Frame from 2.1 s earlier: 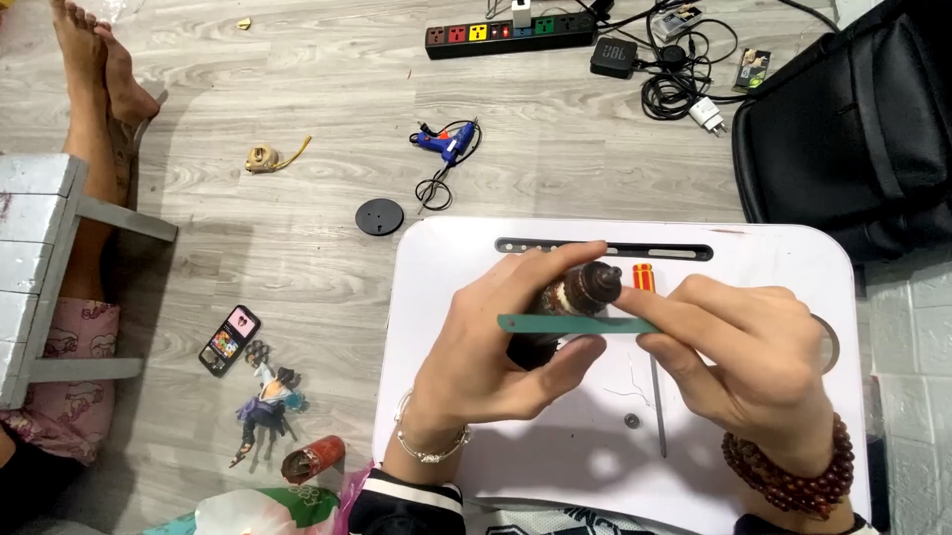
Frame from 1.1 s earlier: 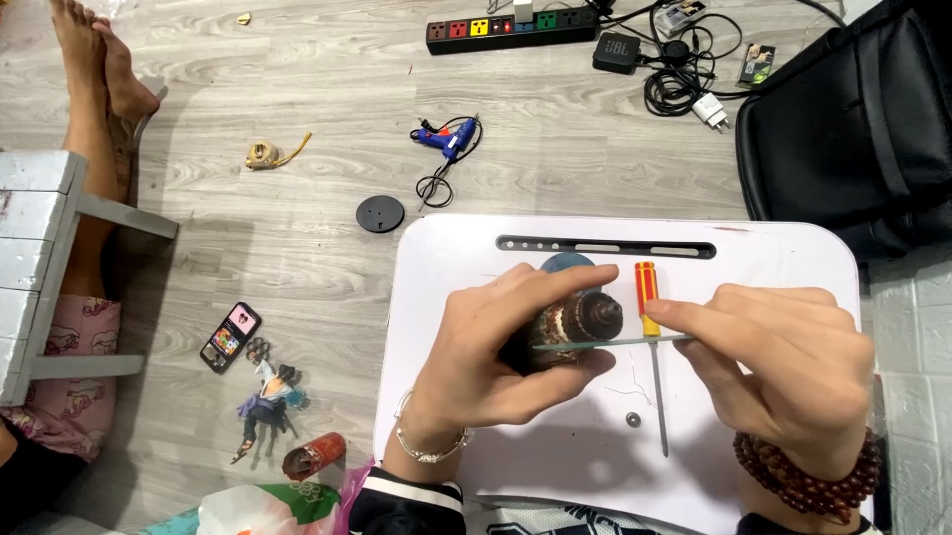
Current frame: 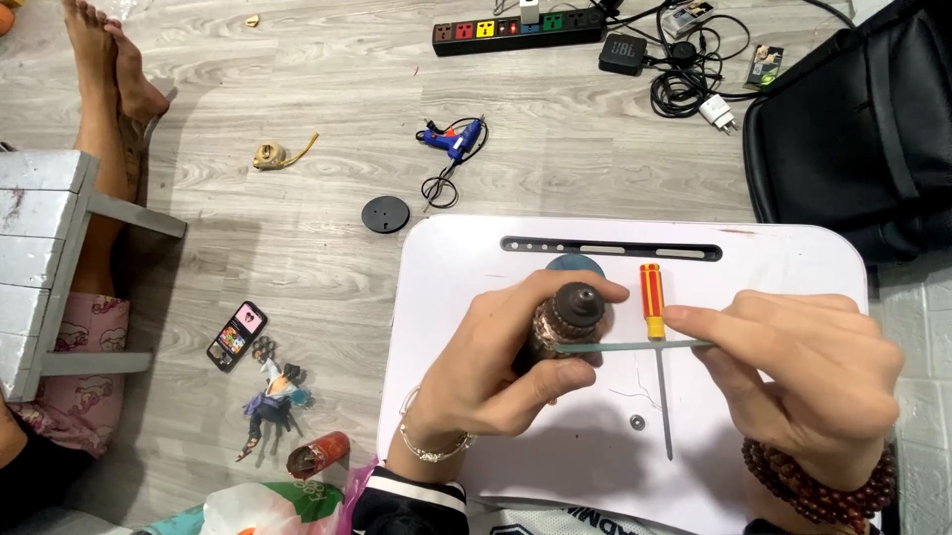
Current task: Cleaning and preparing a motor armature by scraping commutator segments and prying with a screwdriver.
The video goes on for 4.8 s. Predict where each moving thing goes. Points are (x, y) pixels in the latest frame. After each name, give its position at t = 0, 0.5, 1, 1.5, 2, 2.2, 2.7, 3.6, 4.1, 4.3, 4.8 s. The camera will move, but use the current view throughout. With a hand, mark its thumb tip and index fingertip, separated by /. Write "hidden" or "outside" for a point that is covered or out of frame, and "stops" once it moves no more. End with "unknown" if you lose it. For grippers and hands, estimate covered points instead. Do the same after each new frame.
motor armature with copper windings: (555, 336) (559, 349) (558, 353) (558, 349) (568, 338) (565, 333) (563, 331) (545, 334) (540, 323) (555, 328) (550, 321)
green hacksaw blade: (693, 343) (691, 342) (691, 334) (691, 342) (685, 328) (681, 328) (677, 325) (682, 317) (682, 309) (671, 315) (682, 319)
left hand: (598, 381)/(614, 304) (566, 370)/(616, 317) (570, 377)/(617, 324) (583, 381)/(618, 322) (609, 370)/(612, 331) (612, 369)/(615, 322) (608, 368)/(610, 324) (587, 365)/(591, 329) (577, 352)/(593, 311) (595, 358)/(599, 322) (597, 364)/(590, 314)
right hand: (686, 337)/(679, 315) (683, 342)/(673, 316) (683, 330)/(674, 308) (677, 345)/(670, 310) (667, 316)/(656, 308) (663, 316)/(653, 307) (655, 308)/(644, 306) (649, 300)/(649, 302) (645, 291)/(637, 291) (651, 290)/(625, 295) (645, 294)/(638, 298)

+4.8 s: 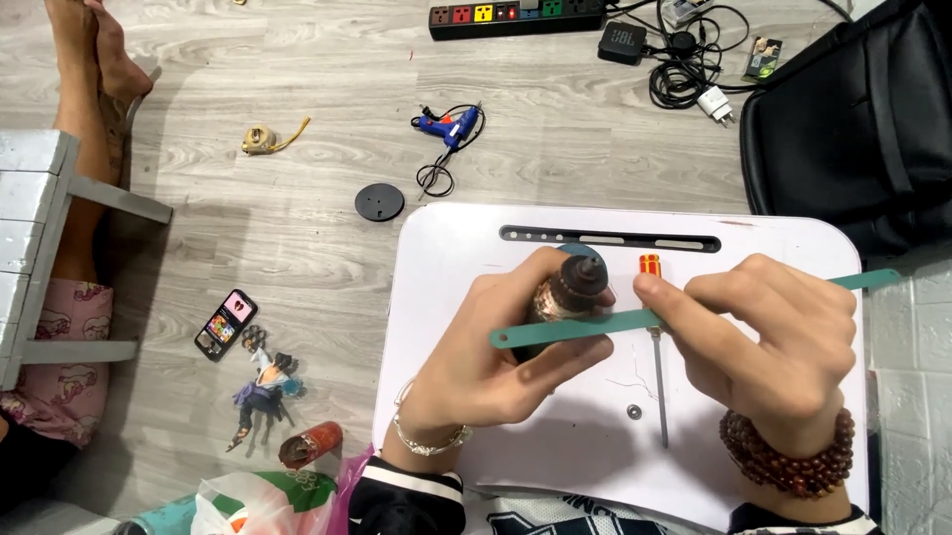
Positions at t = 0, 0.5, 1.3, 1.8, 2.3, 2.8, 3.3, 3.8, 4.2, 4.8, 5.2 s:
motor armature with copper windings: (556, 312) (561, 328) (564, 322) (568, 323) (567, 334) (555, 340) (559, 340) (555, 329) (555, 323) (556, 306) (552, 306)
green hacksaw blade: (687, 312) (678, 327) (690, 337) (689, 333) (691, 341) (696, 333) (692, 337) (687, 330) (688, 329) (697, 310) (692, 316)
left hand: (603, 356)/(598, 305) (631, 418)/(599, 329) (642, 399)/(598, 321) (642, 396)/(606, 320) (640, 405)/(603, 343) (618, 415)/(579, 360) (621, 418)/(594, 356) (618, 401)/(581, 346) (631, 387)/(593, 328) (600, 344)/(597, 287) (610, 354)/(594, 277)
right hand: (650, 286)/(644, 290) (634, 326)/(631, 296) (638, 318)/(630, 313) (643, 313)/(630, 311) (644, 326)/(630, 321) (650, 310)/(633, 311) (646, 321)/(645, 310) (650, 309)/(633, 304) (655, 300)/(637, 300) (654, 284)/(662, 281) (657, 299)/(663, 290)

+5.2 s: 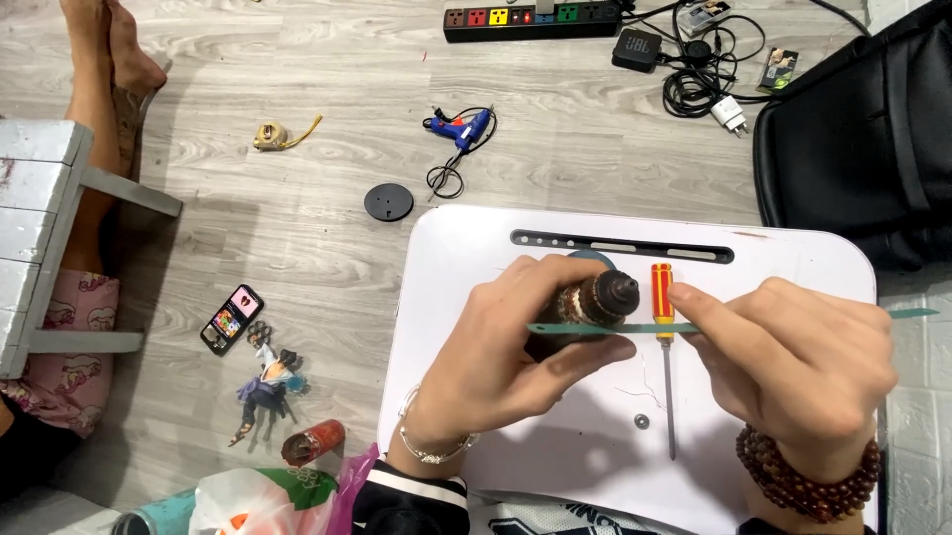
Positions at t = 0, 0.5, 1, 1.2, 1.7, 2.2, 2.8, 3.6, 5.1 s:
motor armature with copper windings: (571, 312) (572, 305) (592, 290) (602, 285) (614, 282) (615, 288) (616, 290) (550, 239) (552, 271)
green hacksaw blade: (711, 325) (713, 328) (665, 317) (673, 297) (669, 318) (675, 332) (675, 338) (691, 366) (701, 287)
left hand: (629, 362)/(615, 284) (621, 364)/(613, 274) (614, 325)/(626, 219) (621, 315)/(625, 213) (637, 307)/(631, 210) (630, 325)/(634, 230) (623, 322)/(634, 228) (586, 258)/(559, 167) (596, 307)/(586, 235)
right hand: (676, 308)/(682, 299) (686, 316)/(687, 302) (627, 319)/(658, 293) (643, 296)/(662, 276) (627, 288)/(660, 273) (629, 299)/(662, 286) (623, 303)/(661, 290) (634, 324)/(664, 303) (677, 287)/(680, 271)

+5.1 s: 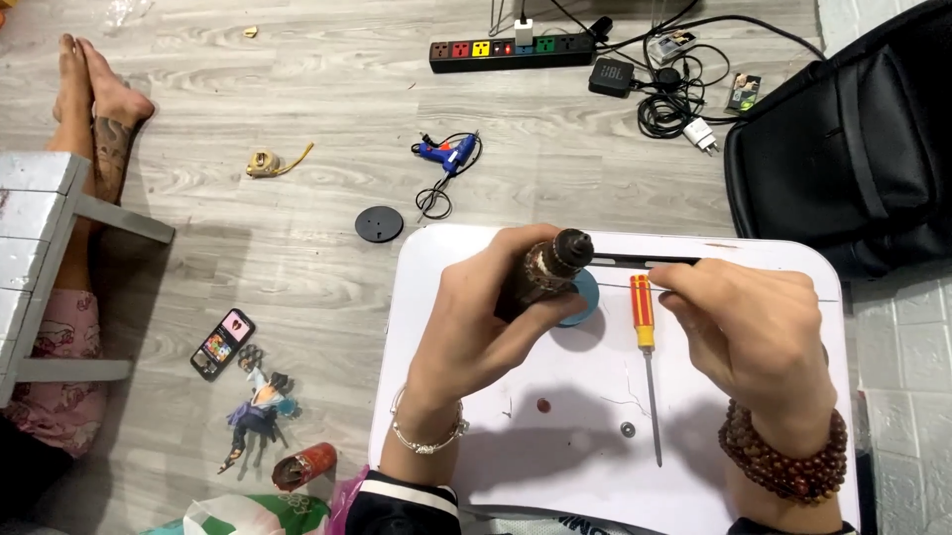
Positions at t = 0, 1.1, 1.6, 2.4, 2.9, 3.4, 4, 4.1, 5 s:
motor armature with copper windings: (535, 276) (593, 280) (572, 278) (532, 273) (536, 278) (556, 281) (537, 282) (537, 284) (545, 283)
green hacksaw blade: (677, 290) hidden hidden (656, 273) (665, 287) (655, 296) (672, 300) (666, 303) (664, 302)
left hand: (578, 310)/(566, 241) (609, 316)/(602, 233) (574, 303)/(553, 277) (573, 298)/(562, 220) (576, 308)/(571, 229) (595, 321)/(594, 241) (573, 321)/(571, 242) (572, 324)/(575, 243) (579, 330)/(581, 243)

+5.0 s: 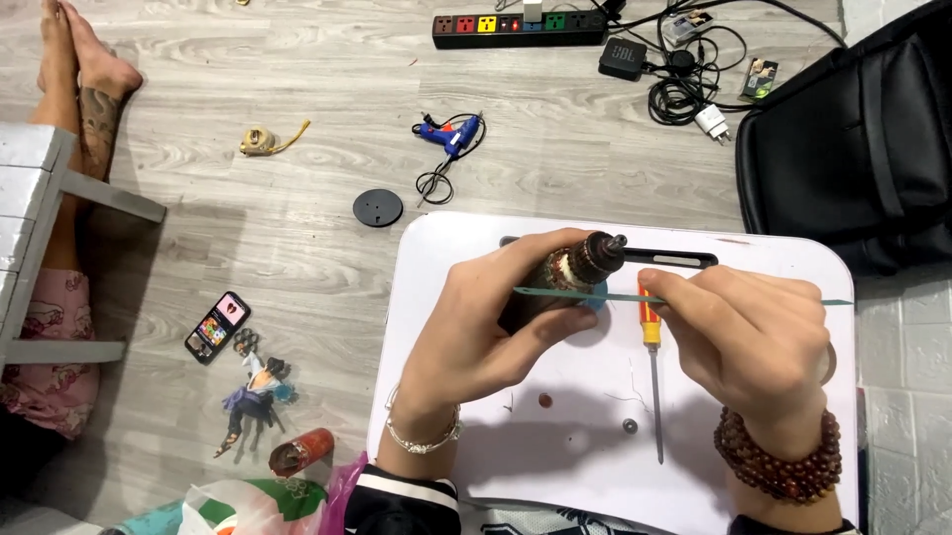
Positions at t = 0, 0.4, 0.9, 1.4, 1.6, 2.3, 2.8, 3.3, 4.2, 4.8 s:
motor armature with copper windings: (553, 279) (564, 278) (566, 285) (531, 283) (536, 283) (543, 280) (535, 279) (534, 282) (533, 277) (549, 277)
green hacksaw blade: (672, 300) (672, 301) (647, 297) (674, 294) (691, 293) (657, 298) (667, 295) stops
left hand: (588, 328)/(592, 239) (598, 327)/(602, 244) (599, 326)/(611, 262) (564, 316)/(579, 245) (566, 319)/(581, 245) (578, 314)/(587, 244) (567, 315)/(574, 247) (571, 316)/(571, 242) (598, 316)/(568, 251) (610, 327)/(578, 245)
right hand: (646, 284)/(649, 275) (646, 281)/(649, 275) (629, 292)/(635, 289) (647, 282)/(648, 274) (658, 279)/(661, 270) (642, 289)/(636, 276) (640, 280)/(643, 276) (635, 285)/(638, 281) (643, 284)/(644, 270) (641, 275)/(639, 269)

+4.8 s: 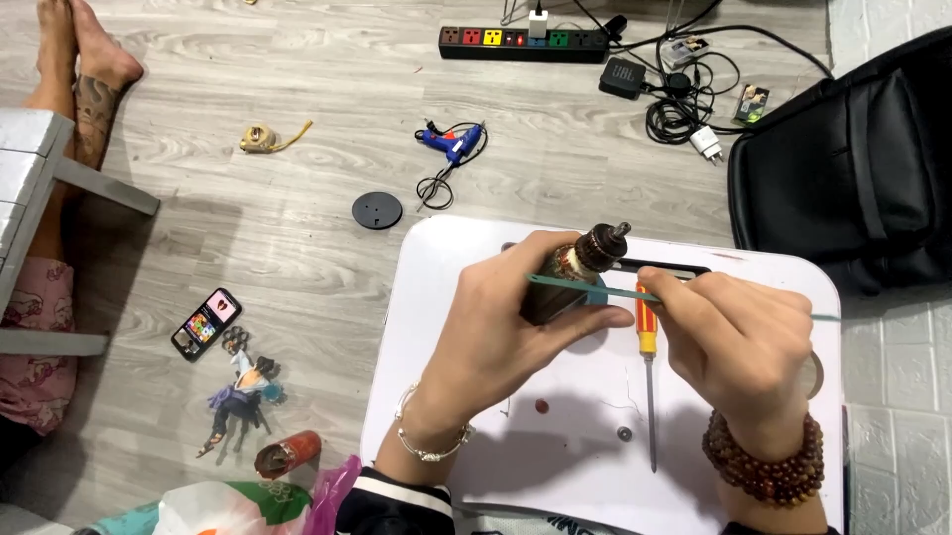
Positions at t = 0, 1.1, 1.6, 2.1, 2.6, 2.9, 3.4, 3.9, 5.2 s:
motor armature with copper windings: (562, 278) (577, 277) (577, 279) (567, 278) (570, 280) (571, 281) (594, 289) (539, 304) (499, 340)
green hacksaw blade: (674, 300) (664, 300) (665, 293) (693, 285) (692, 308) (680, 309) (662, 317) (622, 308) (547, 379)
left hand: (622, 328)/(593, 247) (613, 319)/(603, 242) (621, 325)/(609, 243) (610, 318)/(613, 233) (605, 311)/(602, 233) (606, 306)/(597, 228) (625, 306)/(614, 234) (546, 324)/(549, 267) (514, 353)/(503, 328)
right hand: (649, 280)/(647, 274) (638, 280)/(645, 279) (641, 276)/(647, 270) (676, 266)/(675, 257) (671, 292)/(668, 273) (666, 291)/(666, 273) (659, 298)/(667, 285) (624, 326)/(619, 280) (544, 376)/(533, 342)

